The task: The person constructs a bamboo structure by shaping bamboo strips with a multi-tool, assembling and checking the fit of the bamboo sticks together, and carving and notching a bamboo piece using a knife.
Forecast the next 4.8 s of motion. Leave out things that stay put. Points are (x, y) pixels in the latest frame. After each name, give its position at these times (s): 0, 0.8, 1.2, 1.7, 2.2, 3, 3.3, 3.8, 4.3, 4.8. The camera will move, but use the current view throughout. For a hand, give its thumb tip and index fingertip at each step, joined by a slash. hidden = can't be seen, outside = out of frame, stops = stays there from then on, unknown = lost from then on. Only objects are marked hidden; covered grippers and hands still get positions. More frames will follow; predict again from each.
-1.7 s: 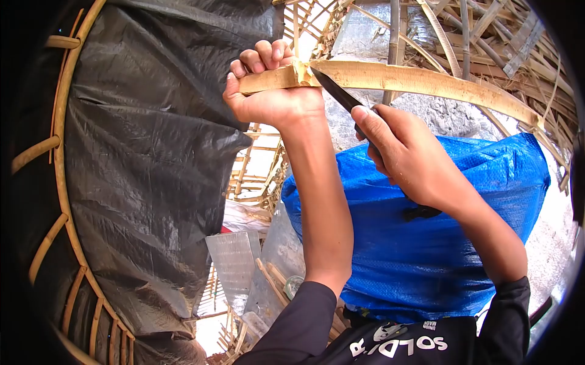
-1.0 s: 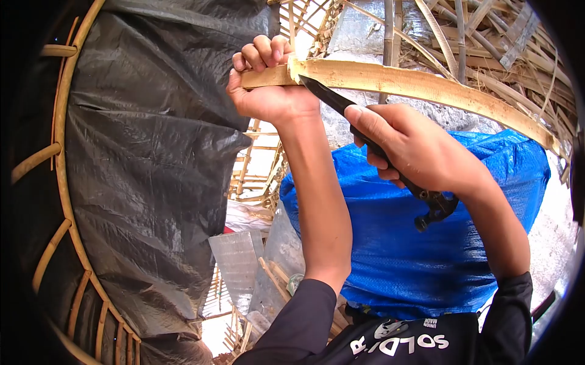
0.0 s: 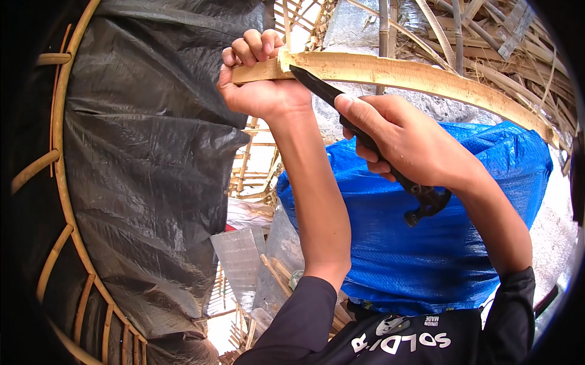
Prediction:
long split bamboo strip: (393, 72) (389, 71) (390, 57) (398, 51) (377, 41) outside outside outside outside outside
black multi-tool knife with hammer head: (360, 134) (362, 128) (366, 119) (370, 116) (366, 105) (414, 32) (408, 42) (416, 35) (435, 21) (433, 20)
left hand: (226, 63)/(235, 63) (230, 58)/(238, 62) (226, 47)/(245, 38) (237, 32)/(257, 30) (211, 36)/(230, 27) (293, 1)/outside outside outside outside outside
right hand: (343, 100)/(365, 143) (348, 92)/(363, 135) (350, 80)/(357, 123) (359, 73)/(362, 112) (359, 67)/(356, 109) (390, 36)/(411, 33) (386, 46)/(406, 46) (393, 37)/(419, 49) (420, 18)/(442, 37) (422, 14)/(436, 30)

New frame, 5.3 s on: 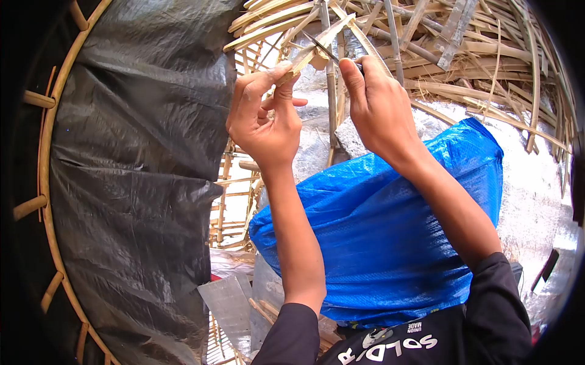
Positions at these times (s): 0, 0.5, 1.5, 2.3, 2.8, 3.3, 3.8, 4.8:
long split bamboo strip: (323, 40) (316, 38) (305, 44) (304, 48) (298, 57) (299, 62) (318, 69) (325, 69)
black multi-tool knife with hammer head: (356, 67) (367, 52) (350, 75) (351, 57) (356, 104) (359, 116) (357, 118) (346, 127)
left hand: (294, 75)/(286, 65) (267, 76)/(252, 65) (254, 79)/(234, 69) (243, 80)/(221, 71) (230, 90)/(209, 81) (236, 96)/(215, 83) (252, 88)/(232, 72) (260, 86)/(239, 70)
right hand: (344, 65)/(361, 79) (356, 51)/(363, 72) (333, 76)/(350, 73) (351, 55)/(359, 69) (348, 63)/(336, 97) (341, 70)/(334, 101) (347, 71)/(334, 99) (338, 75)/(325, 115)

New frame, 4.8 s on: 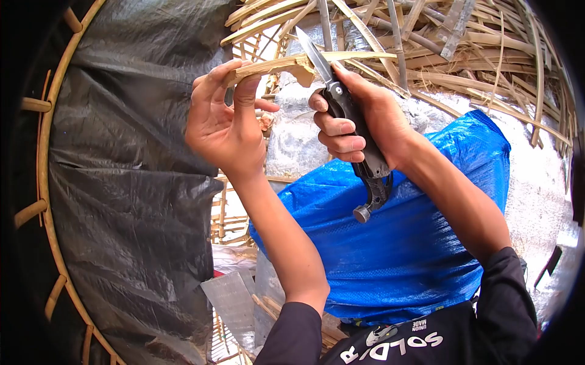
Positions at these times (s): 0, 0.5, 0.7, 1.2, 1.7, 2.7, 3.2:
long split bamboo strip: (325, 57) (331, 56) (309, 55) (290, 53) (305, 55) (319, 59) (324, 59)
black multi-tool knife with hammer head: (349, 119) (349, 113) (340, 103) (323, 100) (325, 105) (341, 90) (340, 80)
left hand: (255, 77)/(231, 60) (258, 74)/(236, 59) (255, 69)/(230, 55) (234, 62)/(215, 57) (236, 64)/(230, 53) (268, 82)/(251, 52) (283, 72)/(260, 61)
right hand: (339, 64)/(326, 106) (341, 60)/(326, 104) (340, 60)/(325, 99) (326, 76)/(332, 111) (323, 81)/(330, 114) (322, 86)/(339, 105) (322, 79)/(331, 97)

